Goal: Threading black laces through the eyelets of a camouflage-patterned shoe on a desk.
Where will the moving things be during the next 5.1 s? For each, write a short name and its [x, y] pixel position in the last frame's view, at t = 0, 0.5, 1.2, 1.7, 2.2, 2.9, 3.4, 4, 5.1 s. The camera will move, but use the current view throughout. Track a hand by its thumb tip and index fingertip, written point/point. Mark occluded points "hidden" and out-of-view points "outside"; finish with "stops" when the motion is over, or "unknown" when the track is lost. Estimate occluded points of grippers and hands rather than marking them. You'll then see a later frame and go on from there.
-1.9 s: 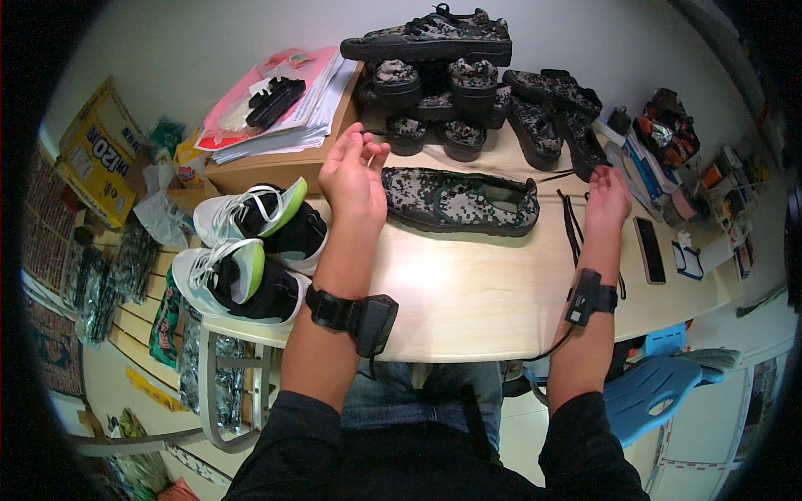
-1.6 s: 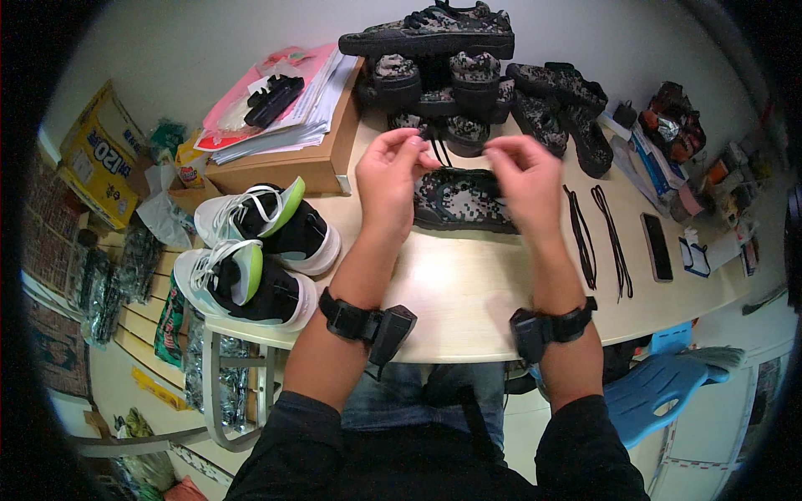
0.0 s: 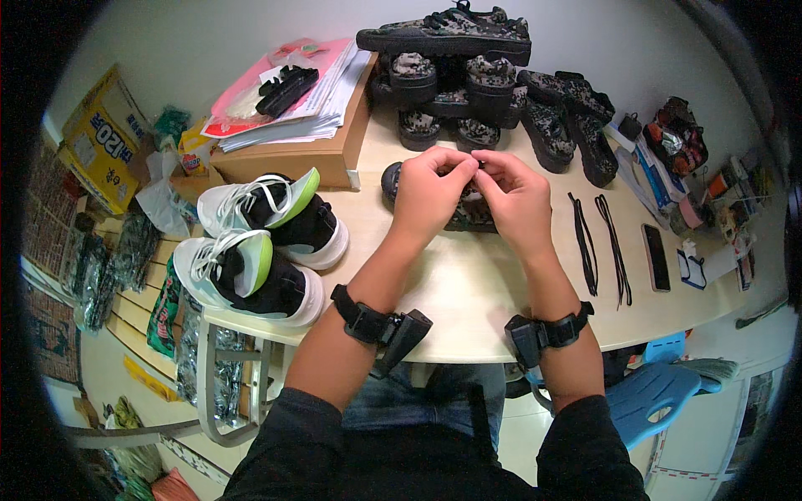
loose black shoelace: [480, 164] [491, 166] [492, 166] [486, 163] [504, 152] [627, 229] [608, 253] [611, 257] [617, 249]
left hand: [470, 164]/[470, 164] [481, 167]/[479, 171] [477, 168]/[478, 165] [473, 162]/[476, 156] [436, 143]/[448, 138] [584, 167]/[590, 165] [586, 191]/[589, 191] [594, 188]/[589, 183] [422, 170]/[423, 161]
right hand: [474, 174]/[477, 154] [501, 164]/[492, 158] [505, 158]/[490, 157] [498, 163]/[491, 158] [573, 149]/[571, 146] [656, 293]/[654, 293] [613, 308]/[617, 305] [610, 295]/[629, 283] [485, 180]/[500, 169]

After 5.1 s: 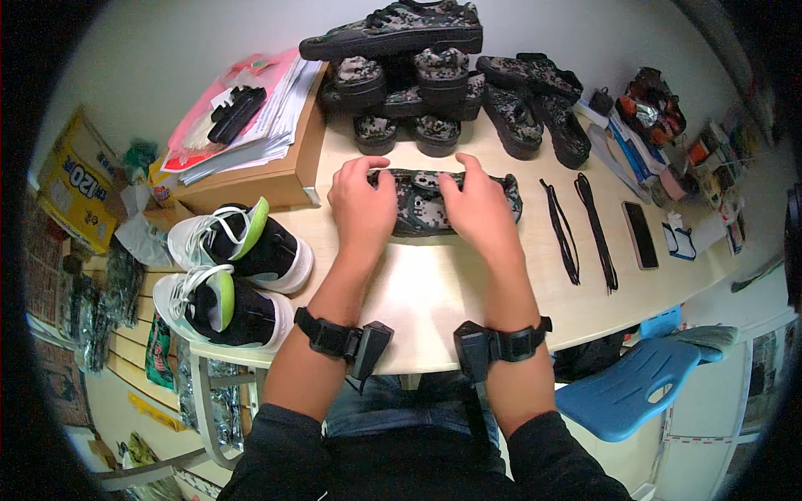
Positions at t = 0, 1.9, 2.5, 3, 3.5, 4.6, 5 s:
unlaced camouflage shoe: [426, 203] [430, 183] [433, 195] [429, 196] [430, 194] [435, 187] [434, 186]
left hand: [382, 173]/[383, 164] [356, 154]/[350, 151] [350, 157]/[353, 155] [347, 161]/[357, 156] [348, 161]/[356, 160] stops
right hand: [448, 177]/[464, 163] [501, 163]/[518, 139] [459, 182]/[455, 148] [449, 220]/[438, 165] [452, 213]/[448, 163] [472, 188]/[461, 164] [456, 238]/[461, 142]

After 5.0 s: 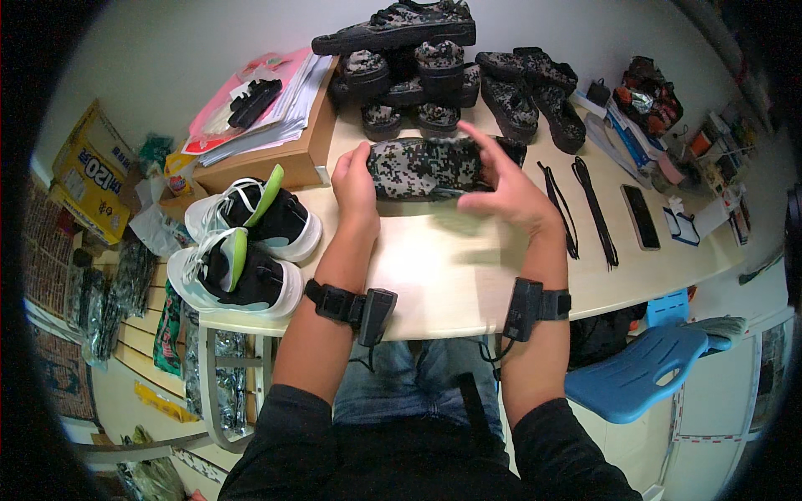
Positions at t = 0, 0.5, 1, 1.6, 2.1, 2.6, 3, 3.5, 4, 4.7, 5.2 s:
unlaced camouflage shoe: [436, 168] [437, 173] [444, 176] [441, 170] [444, 171] [451, 171] [536, 118] [549, 100] stops
left hand: [361, 145]/[370, 148] [366, 148]/[374, 150] [371, 143]/[381, 143] [361, 150]/[372, 154] [364, 150]/[377, 154] [367, 152]/[379, 156] [495, 122]/[457, 95] [519, 96]/[489, 83] [505, 91]/[480, 84] [499, 94]/[481, 93] [504, 90]/[491, 93]
right hand: [456, 208]/[458, 125] [463, 179]/[457, 150] [455, 183]/[445, 165] [512, 153]/[516, 138] [522, 153]/[518, 139] [532, 158]/[530, 138] [607, 132]/[612, 137] [603, 112]/[610, 122] [591, 107]/[599, 116] [595, 106]/[598, 111] [614, 105]/[615, 108]

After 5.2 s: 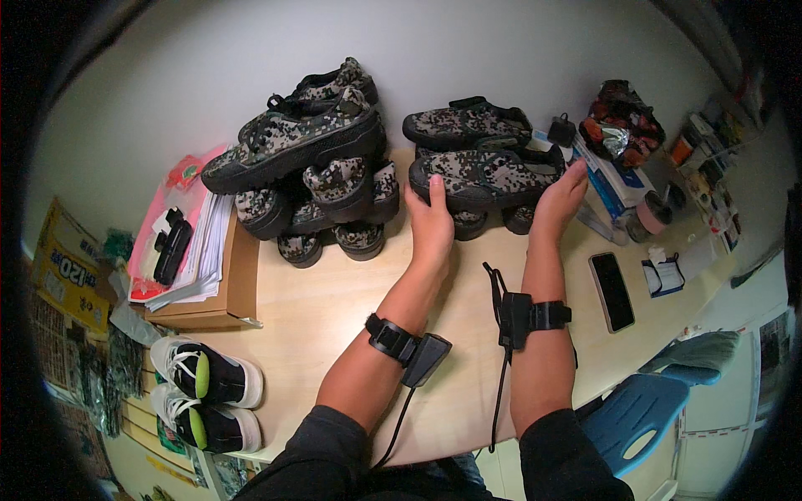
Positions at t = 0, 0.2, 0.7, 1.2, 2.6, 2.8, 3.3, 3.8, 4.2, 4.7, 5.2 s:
laced camouflage shoe: [296, 145] [296, 145] [296, 145] [296, 145] [414, 16] [356, 115] [350, 279] [361, 292] [366, 290] [354, 307] [356, 308]
left hand: [433, 176]/[423, 172] [422, 198]/[430, 209] [307, 266]/[329, 252] [284, 262]/[320, 254] [305, 269]/[332, 265] [265, 271]/[300, 258] [293, 314]/[291, 301] [332, 315]/[310, 287] [336, 267]/[343, 266] [334, 279]/[350, 269] [338, 286]/[358, 275]
right hand: [578, 162]/[580, 158] [568, 147]/[571, 133] [308, 276]/[292, 239] [332, 131]/[335, 96] [473, 80]/[510, 57] [447, 182]/[484, 142] [418, 283]/[417, 269] [420, 279]/[420, 253] [419, 280]/[423, 256] [376, 287]/[388, 271] [359, 314]/[354, 287]

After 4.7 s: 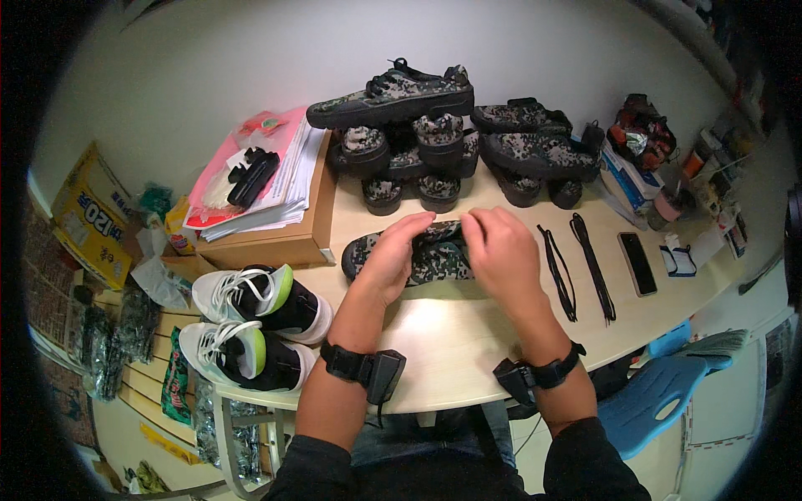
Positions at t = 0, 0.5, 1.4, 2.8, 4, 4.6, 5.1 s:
left hand: [426, 217]/[437, 214] [429, 224]/[444, 218] [428, 226]/[442, 220] [430, 228]/[442, 217] [450, 239]/[449, 218] [448, 238]/[448, 220] [441, 235]/[447, 219]
right hand: [470, 220]/[477, 211] [451, 244]/[446, 223] [461, 244]/[453, 231] [459, 245]/[467, 240] [472, 229]/[470, 211] [533, 208]/[528, 192] [467, 240]/[472, 231]

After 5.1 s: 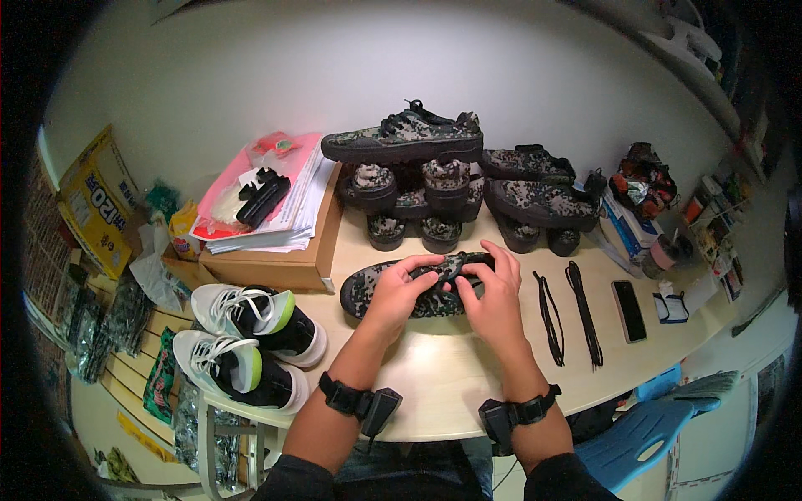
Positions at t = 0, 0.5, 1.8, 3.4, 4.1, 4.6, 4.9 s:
left hand: [437, 274]/[444, 259] [443, 285]/[447, 261] [446, 286]/[452, 273] [441, 295]/[454, 268] [445, 275]/[454, 265] [435, 272]/[442, 268] [453, 291]/[455, 285]
right hand: [462, 281]/[467, 272] [456, 288]/[454, 279] [460, 283]/[459, 274] [481, 272]/[487, 269] [449, 289]/[455, 279] [451, 289]/[457, 279] [463, 279]/[465, 271]

